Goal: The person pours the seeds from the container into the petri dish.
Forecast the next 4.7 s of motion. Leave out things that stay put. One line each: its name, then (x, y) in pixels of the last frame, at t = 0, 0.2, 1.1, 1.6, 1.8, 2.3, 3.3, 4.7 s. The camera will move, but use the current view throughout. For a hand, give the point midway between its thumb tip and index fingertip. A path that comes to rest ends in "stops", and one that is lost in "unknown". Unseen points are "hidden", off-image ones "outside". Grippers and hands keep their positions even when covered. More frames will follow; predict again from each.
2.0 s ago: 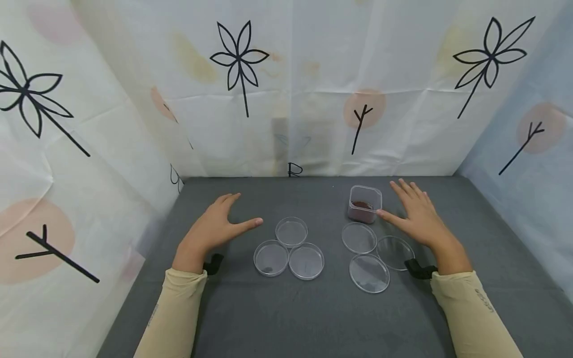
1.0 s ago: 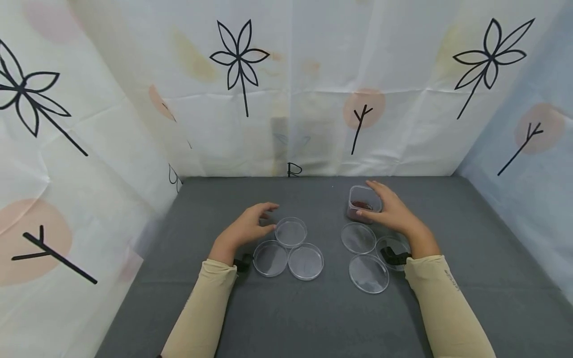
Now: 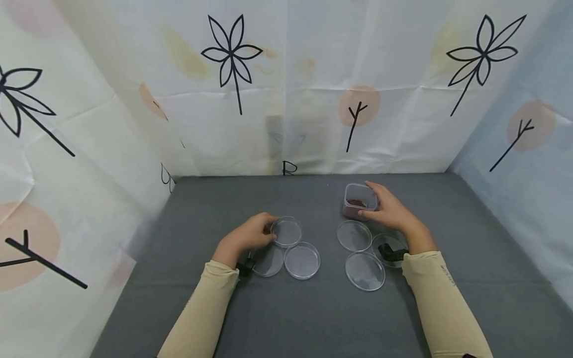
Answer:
clear square plastic seed container: (360, 202) (360, 201) (348, 199) (331, 200) (325, 201) (315, 205) (300, 210) (293, 215)
right hand: (362, 197) (364, 197) (353, 196) (335, 198) (330, 200) (319, 204) (301, 210) (297, 212)

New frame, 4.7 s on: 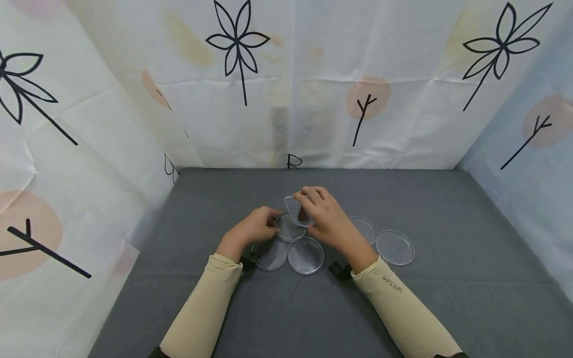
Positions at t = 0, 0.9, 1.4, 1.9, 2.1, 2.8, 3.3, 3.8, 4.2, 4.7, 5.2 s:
clear square plastic seed container: (298, 210) (296, 211) (295, 211) (295, 211) (295, 211) (293, 211) (293, 210) (295, 210) (309, 200) (337, 192) (365, 193)
right hand: (302, 207) (300, 208) (299, 209) (299, 208) (298, 209) (297, 209) (297, 209) (300, 207) (313, 200) (342, 191) (370, 189)

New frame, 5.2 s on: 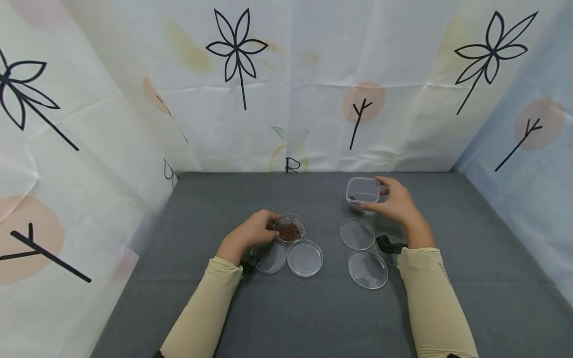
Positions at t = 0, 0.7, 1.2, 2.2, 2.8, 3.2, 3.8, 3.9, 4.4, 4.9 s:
right hand: (368, 191) (376, 193) (377, 193) (350, 205) (356, 228) (359, 232) (363, 236) stops

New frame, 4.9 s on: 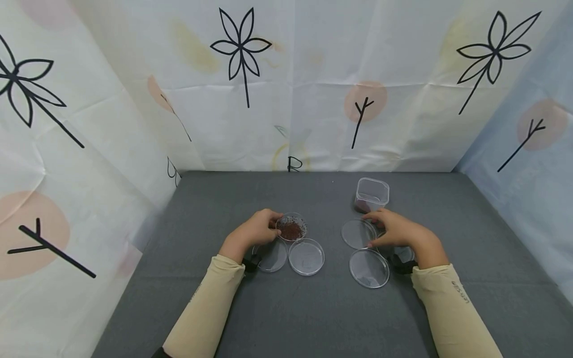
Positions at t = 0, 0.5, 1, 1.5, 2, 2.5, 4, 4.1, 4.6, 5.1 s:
clear round petri dish lid: (359, 234) (358, 232) (358, 232) (359, 232) (363, 228) (360, 227) (310, 222) (306, 222) (294, 225) (291, 226)
right hand: (364, 234) (365, 235) (363, 236) (366, 235) (364, 226) (361, 224) (307, 225) (304, 225) (293, 227) (289, 229)

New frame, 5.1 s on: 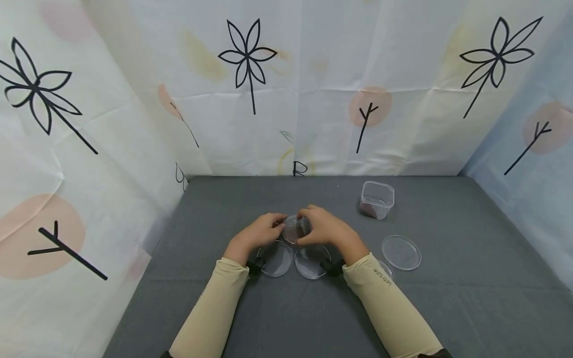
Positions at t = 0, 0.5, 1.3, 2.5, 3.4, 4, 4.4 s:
left hand: (285, 221) (285, 224) (286, 226) (287, 226) (298, 228) (310, 252) (311, 255)
right hand: (294, 232) (293, 234) (294, 233) (296, 232) (359, 209) (377, 201) (382, 197)

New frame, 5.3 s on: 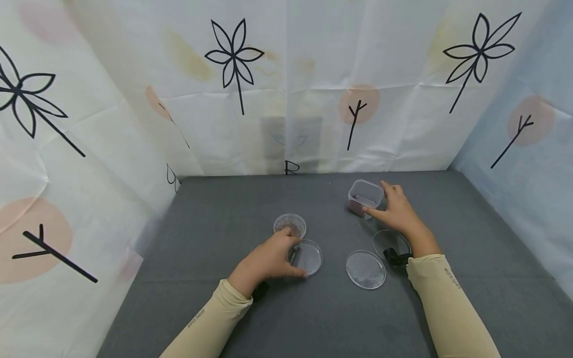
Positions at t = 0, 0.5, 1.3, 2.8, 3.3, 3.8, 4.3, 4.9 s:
clear square plastic seed container: (364, 198) (363, 198) (361, 198) (321, 223) (317, 228) (313, 230) (310, 232) (309, 234)
right hand: (373, 195) (369, 196) (367, 196) (325, 225) (319, 230) (315, 233) (312, 234) (310, 236)

